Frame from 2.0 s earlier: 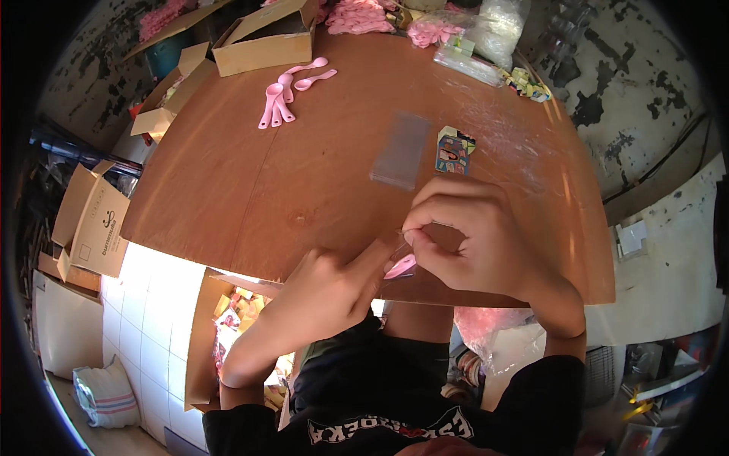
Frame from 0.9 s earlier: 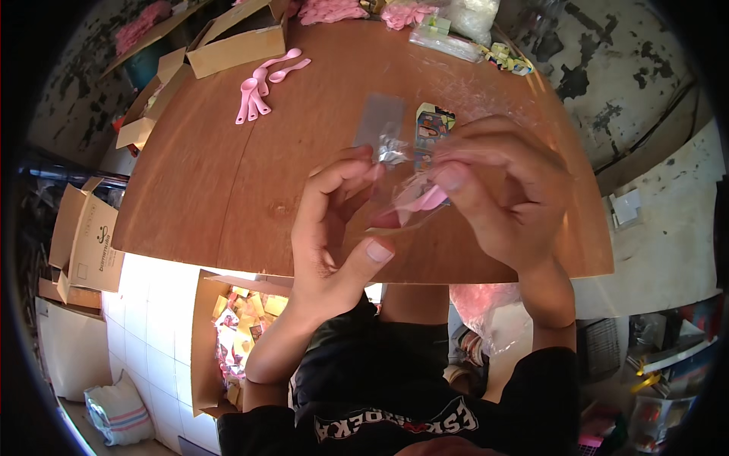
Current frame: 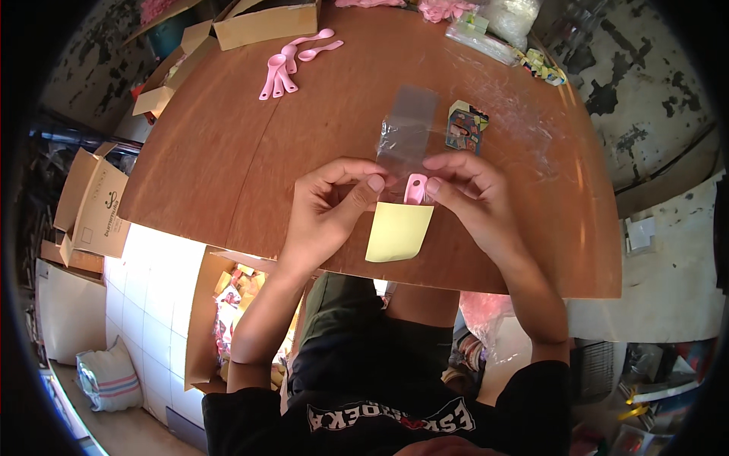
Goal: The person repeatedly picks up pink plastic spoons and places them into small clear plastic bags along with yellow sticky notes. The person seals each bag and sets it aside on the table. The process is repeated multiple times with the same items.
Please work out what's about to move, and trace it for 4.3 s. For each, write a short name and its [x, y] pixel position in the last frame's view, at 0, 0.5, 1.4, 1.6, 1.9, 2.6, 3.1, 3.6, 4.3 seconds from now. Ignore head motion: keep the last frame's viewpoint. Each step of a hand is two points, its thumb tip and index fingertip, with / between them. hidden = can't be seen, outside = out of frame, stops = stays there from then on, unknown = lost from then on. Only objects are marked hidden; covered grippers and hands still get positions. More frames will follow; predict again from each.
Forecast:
clear bag packed with pink spoon and yellow card: [400, 217] [394, 226] [361, 269] [353, 279] [261, 326] hidden hidden hidden hidden
left hand: [379, 185]/[385, 172] [368, 185]/[379, 168] [372, 220]/[374, 187] [333, 286]/[330, 247] [271, 346]/[259, 307] [379, 160]/[387, 149] [387, 131]/[395, 120] [384, 137]/[400, 117] [395, 135]/[408, 110]
right hand: [431, 181]/[425, 169] [431, 191]/[422, 185] [412, 225]/[415, 192] [419, 236]/[414, 211] [420, 161]/[418, 151] [421, 137]/[422, 141] [419, 139]/[421, 139] [420, 138]/[422, 136] [428, 137]/[431, 133]

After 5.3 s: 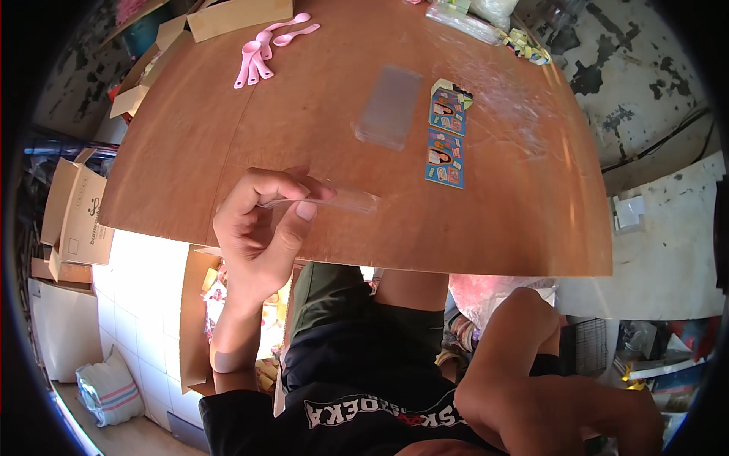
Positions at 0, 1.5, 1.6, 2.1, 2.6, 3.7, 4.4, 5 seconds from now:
small clear plastic bag: [330, 202] [408, 202] [401, 208] [377, 211] [381, 184] [374, 213] [400, 172] [393, 157]
printed card with yellow back: [445, 160] [463, 141] [440, 147] [440, 156] [415, 210] [412, 147] hidden hidden
left hand: [309, 206]/[303, 196] [390, 187]/[388, 152] [388, 187]/[383, 150] [384, 191]/[380, 153] [390, 163]/[386, 134] [389, 180]/[386, 133] [397, 183]/[406, 146] [397, 120]/[401, 120]

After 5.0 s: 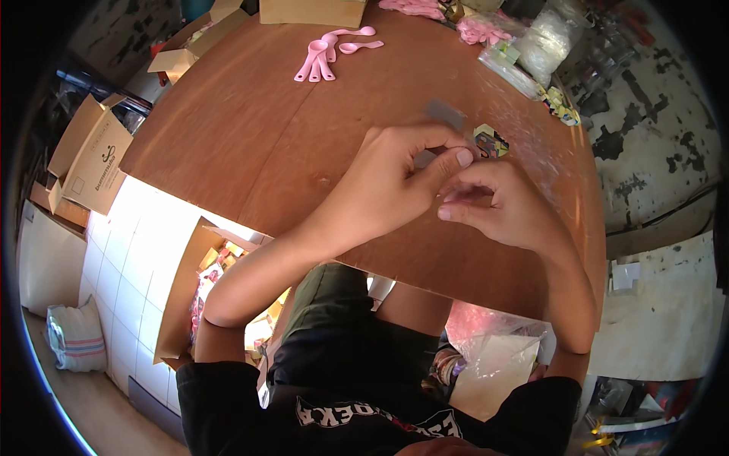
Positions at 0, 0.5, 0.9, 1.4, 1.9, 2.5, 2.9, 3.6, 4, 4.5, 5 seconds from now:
small clear plastic bag: [447, 188] [361, 199] [342, 209] [355, 191] [415, 219] [426, 227] [423, 227] [440, 216] [440, 224] [440, 241] [438, 219]
printed card with yellow back: hidden [357, 231] [342, 239] [350, 228] [401, 252] [407, 257] [410, 255] [425, 243] [421, 259] [415, 282] [414, 246]
pink plastic spoon: [360, 46] [360, 46] [362, 51] [415, 79] [486, 136] [493, 174] [470, 188] [452, 208] [447, 232] [463, 242] [453, 226]
left hand: [462, 158]/[462, 158] [373, 213]/[365, 175] [355, 224]/[344, 183] [366, 210]/[355, 158] [418, 241]/[419, 181] [430, 229]/[430, 188] [424, 196]/[436, 188] [434, 194]/[447, 178] [409, 228]/[423, 217] [414, 224]/[436, 192] [411, 196]/[423, 167]
right hand: [445, 209]/[437, 191] [403, 101]/[396, 94] [366, 58]/[364, 45] [427, 96]/[420, 88] [516, 132]/[514, 101] [506, 162]/[499, 131] [475, 173]/[471, 139] [464, 188]/[474, 175] [473, 202]/[476, 195] [604, 183]/[591, 182] [574, 158]/[569, 152]

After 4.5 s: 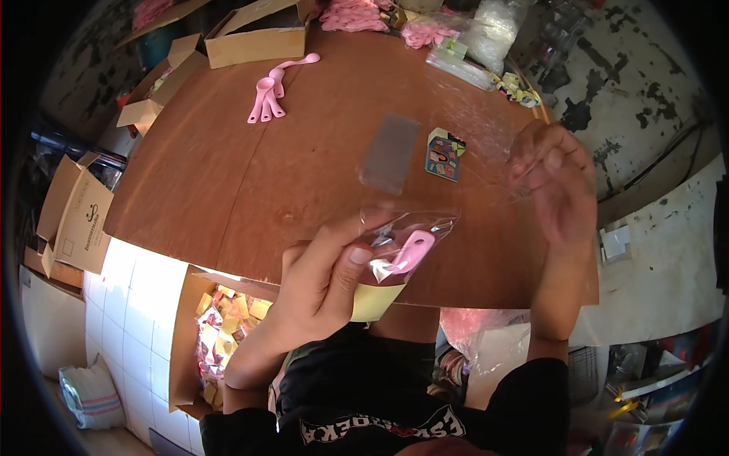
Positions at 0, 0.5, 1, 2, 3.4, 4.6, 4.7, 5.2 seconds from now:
small clear plastic bag: [390, 258] [387, 237] [407, 233] [399, 215] [377, 247] hidden hidden hidden
printed card with yellow back: [372, 301] [369, 266] [392, 262] [391, 237] [375, 253] hidden hidden hidden
pink plastic spoon: [404, 258] [397, 243] [426, 238] [417, 213] [393, 222] hidden hidden hidden
left hand: [361, 247]/[378, 212] [355, 220]/[365, 190] [378, 211]/[390, 202] [410, 239]/[395, 187] [347, 217]/[358, 210] [264, 352]/[266, 317] [279, 357]/[281, 324] [376, 229]/[386, 204]
right hand: [553, 163]/[541, 165] [534, 140]/[529, 135] [535, 147]/[536, 144] [439, 172]/[431, 155] [415, 221]/[402, 216] [399, 177]/[398, 169] [395, 169]/[397, 164] [397, 163]/[398, 164]

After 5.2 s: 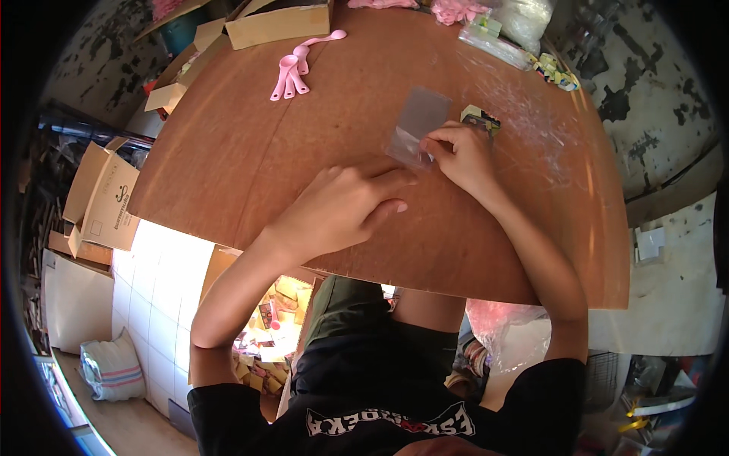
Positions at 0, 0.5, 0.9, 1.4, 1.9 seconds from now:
small clear plastic bag: [412, 146] [405, 199] [340, 173] [365, 154] [400, 179]
printed card with yellow back: [476, 137] [476, 137] [465, 176] [460, 268] [438, 185]
left hand: [399, 211]/[412, 184] [388, 199]/[387, 172] [336, 183]/[330, 172] [366, 174]/[366, 158] [407, 215]/[409, 209]
right hand: [426, 141]/[428, 142] [416, 185]/[415, 181] [454, 237]/[468, 195] [504, 272]/[509, 263] [480, 176]/[484, 150]

